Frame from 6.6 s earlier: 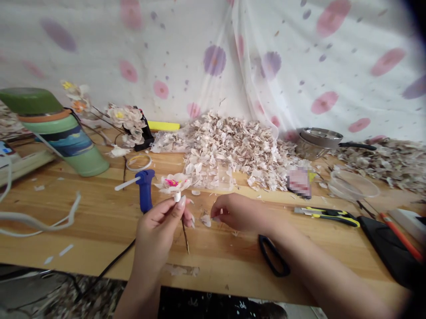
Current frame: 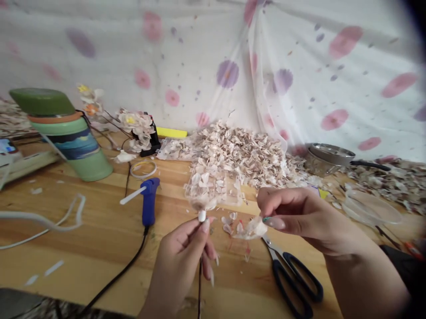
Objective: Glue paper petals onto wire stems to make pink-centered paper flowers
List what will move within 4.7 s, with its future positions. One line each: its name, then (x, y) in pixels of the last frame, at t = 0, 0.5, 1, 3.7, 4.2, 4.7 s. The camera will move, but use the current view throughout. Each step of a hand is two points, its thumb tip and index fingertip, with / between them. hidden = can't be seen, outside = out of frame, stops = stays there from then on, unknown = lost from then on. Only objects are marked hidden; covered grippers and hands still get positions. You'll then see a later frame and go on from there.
pink-centered paper flower on wire stem: (202, 198) (226, 210) (233, 221) (231, 297) (236, 294) (229, 251)
white paper petal: (255, 228) (243, 237) (241, 229) outside outside hidden
left hand: (212, 220)/(215, 226) (237, 234)/(235, 252) (242, 243)/(245, 252) unknown
right hand: (266, 223)/(265, 220) (254, 230)/(251, 227) (253, 218)/(249, 217) unknown

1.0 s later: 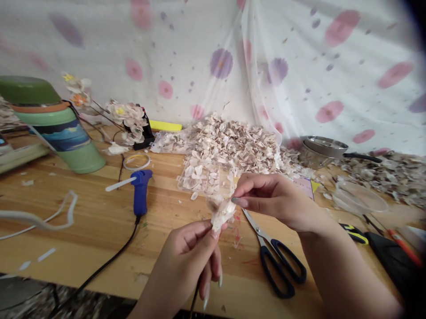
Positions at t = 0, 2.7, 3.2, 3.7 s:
pink-centered paper flower on wire stem: (219, 208) (203, 270) (210, 268) (212, 234)
white paper petal: (224, 214) outside outside hidden
right hand: (235, 203)/(233, 203) outside/(206, 306) outside/(213, 289) (211, 279)/(211, 246)

